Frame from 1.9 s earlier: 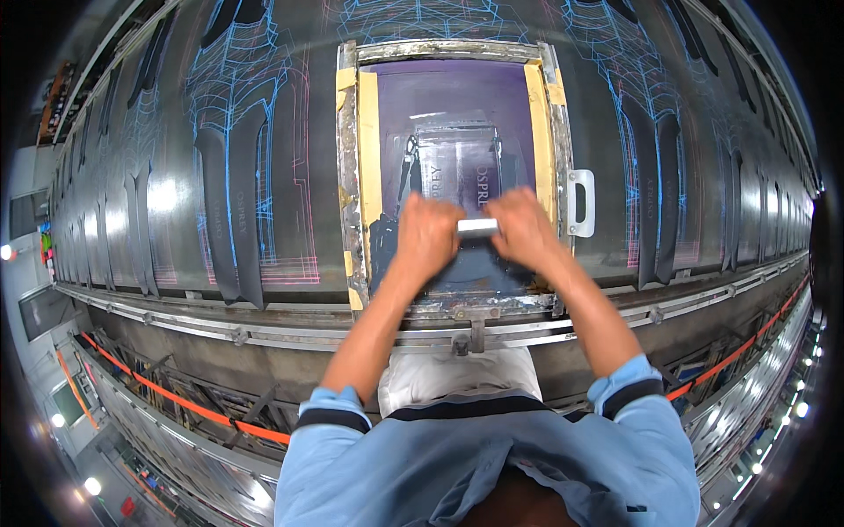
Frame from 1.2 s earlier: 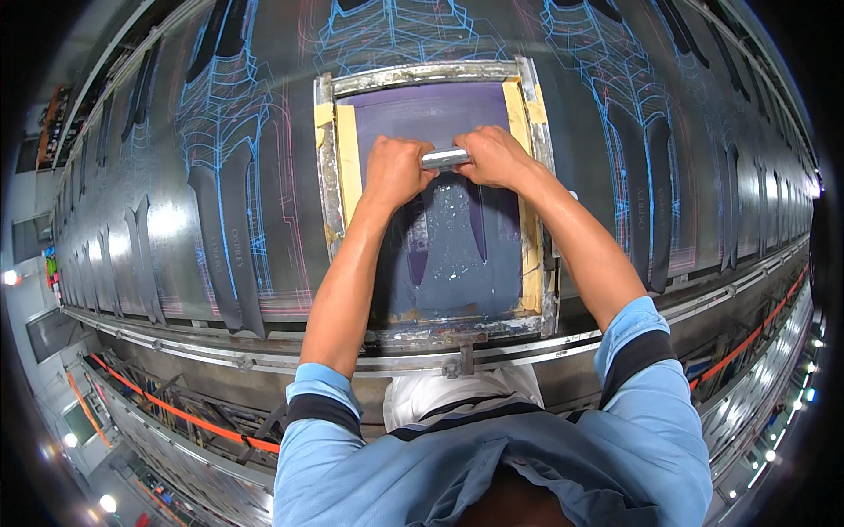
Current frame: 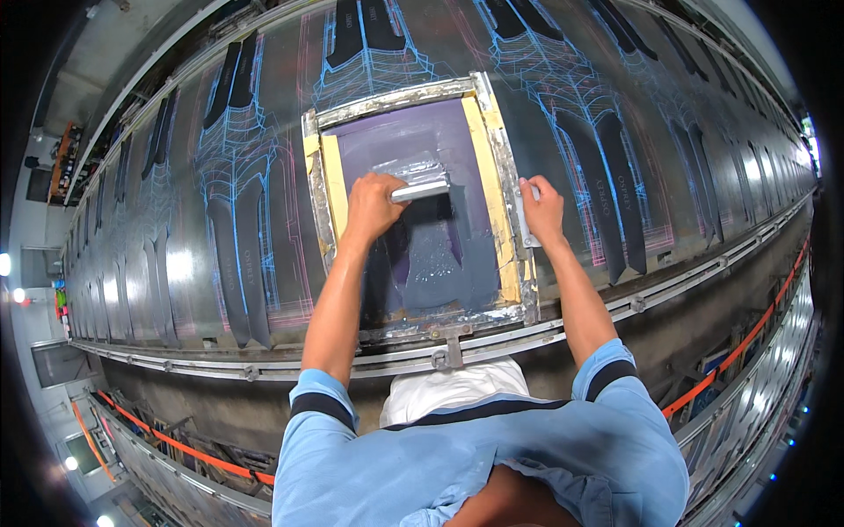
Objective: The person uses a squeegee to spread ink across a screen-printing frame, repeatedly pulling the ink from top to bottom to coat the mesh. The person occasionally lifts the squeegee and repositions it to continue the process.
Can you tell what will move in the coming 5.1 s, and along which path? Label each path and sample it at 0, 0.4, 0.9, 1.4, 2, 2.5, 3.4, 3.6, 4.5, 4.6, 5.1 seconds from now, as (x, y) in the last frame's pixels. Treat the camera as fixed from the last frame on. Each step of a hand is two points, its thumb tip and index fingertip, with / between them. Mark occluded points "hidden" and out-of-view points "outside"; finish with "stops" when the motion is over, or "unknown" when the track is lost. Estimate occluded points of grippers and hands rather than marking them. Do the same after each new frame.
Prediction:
metal-handled squeegee: (414, 188) (441, 295) (431, 305) (426, 251) (437, 267) (421, 182) (420, 178) (424, 184) (415, 187) (422, 192) (433, 285)
left hand: (406, 198)/(406, 190) (425, 305)/(432, 288) (418, 313)/(419, 303) (417, 260)/(409, 248) (420, 273)/(424, 263) (410, 192)/(407, 190) (411, 189)/(403, 185) (414, 196)/(407, 193) (405, 198)/(403, 190) (406, 205)/(410, 195) (414, 297)/(424, 282)
right hand: (523, 180)/(527, 185) (521, 182)/(525, 186) (522, 182)/(525, 188) (515, 196)/(524, 196) (460, 268)/(453, 256) (435, 191)/(438, 183) (435, 186)/(438, 179) (436, 194)/(439, 185) (519, 191)/(523, 197) (522, 189)/(527, 194) (519, 191)/(520, 195)

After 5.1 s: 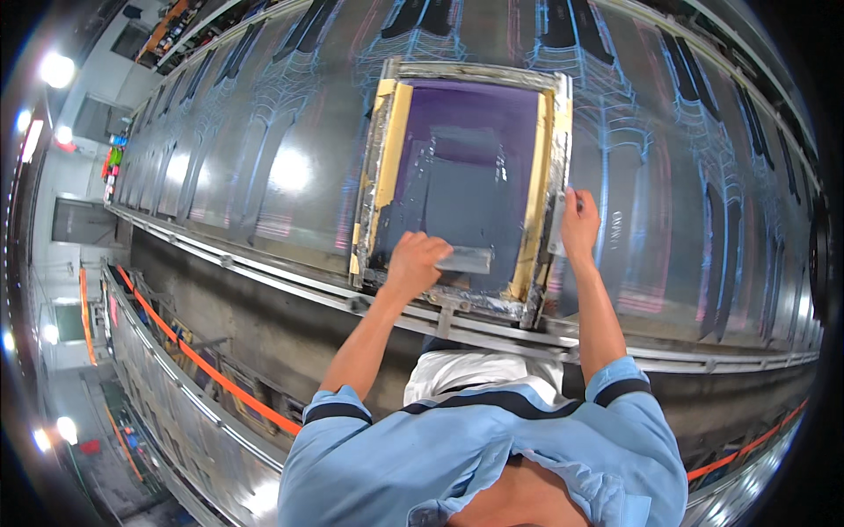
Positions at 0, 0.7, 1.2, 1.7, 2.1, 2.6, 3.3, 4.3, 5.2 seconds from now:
metal-handled squeegee: (458, 258) (468, 194) (464, 239) (475, 152) (464, 252) (477, 154) (464, 252) (457, 269) (445, 257)
left hand: (436, 265)/(449, 252) (456, 203)/(450, 193) (449, 241)/(452, 230) (464, 162)/(456, 154) (450, 255)/(450, 246) (465, 161)/(459, 153) (448, 256)/(448, 245) (434, 277)/(448, 262) (433, 262)/(429, 245)
right hand: (569, 190)/(571, 196) (527, 173)/(538, 169) (483, 246)/(482, 238) (488, 167)/(494, 161) (480, 260)/(482, 251) (490, 165)/(494, 161) (514, 197)/(531, 184) (569, 195)/(572, 197) (561, 200)/(562, 201)

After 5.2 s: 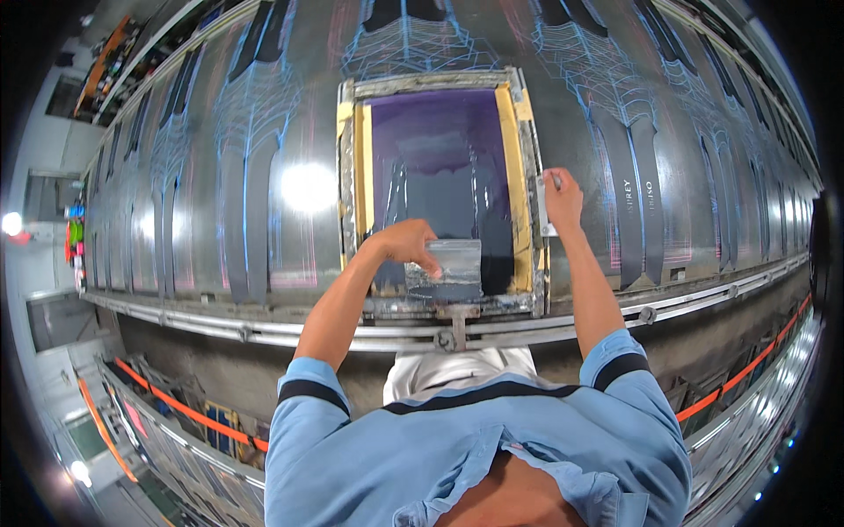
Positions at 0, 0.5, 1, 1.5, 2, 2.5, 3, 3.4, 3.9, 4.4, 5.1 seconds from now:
metal-handled squeegee: (444, 265) (444, 165) (449, 195) (457, 259) (446, 153) (452, 254) (443, 184) (459, 240) (439, 258) (448, 207) (456, 254)
left hand: (434, 275)/(424, 257) (431, 176)/(431, 163) (435, 202)/(433, 192) (437, 259)/(441, 249) (436, 163)/(427, 153) (434, 255)/(437, 248) (427, 192)/(427, 183) (433, 253)/(447, 238) (421, 268)/(430, 252) (436, 214)/(431, 203) (435, 258)/(439, 250)
right hand: (548, 170)/(548, 170) (461, 175)/(463, 165) (471, 202)/(468, 191) (475, 262)/(471, 251) (463, 163)/(465, 156) (468, 264)/(464, 246) (545, 170)/(552, 176) (560, 162)/(566, 169) (539, 175)/(542, 179) (532, 168)/(543, 167) (476, 260)/(474, 247)

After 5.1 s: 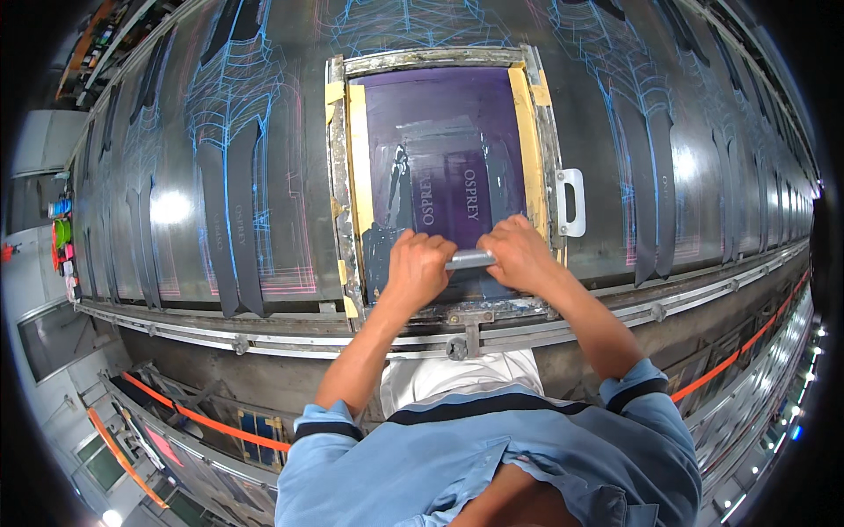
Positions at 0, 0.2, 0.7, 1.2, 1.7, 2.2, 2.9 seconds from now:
metal-handled squeegee: (468, 260) (458, 169) (469, 266) (452, 141) (469, 256) (451, 185) (463, 275)
left hand: (445, 265)/(449, 257) (441, 179)/(436, 169) (446, 267)/(448, 258) (440, 156)/(432, 142) (445, 262)/(449, 252) (433, 194)/(433, 181) (441, 287)/(450, 273)
right hand: (490, 264)/(488, 251) (479, 175)/(482, 165) (488, 268)/(484, 257) (471, 153)/(473, 142) (483, 257)/(483, 239) (562, 164)/(568, 171) (559, 164)/(564, 168)

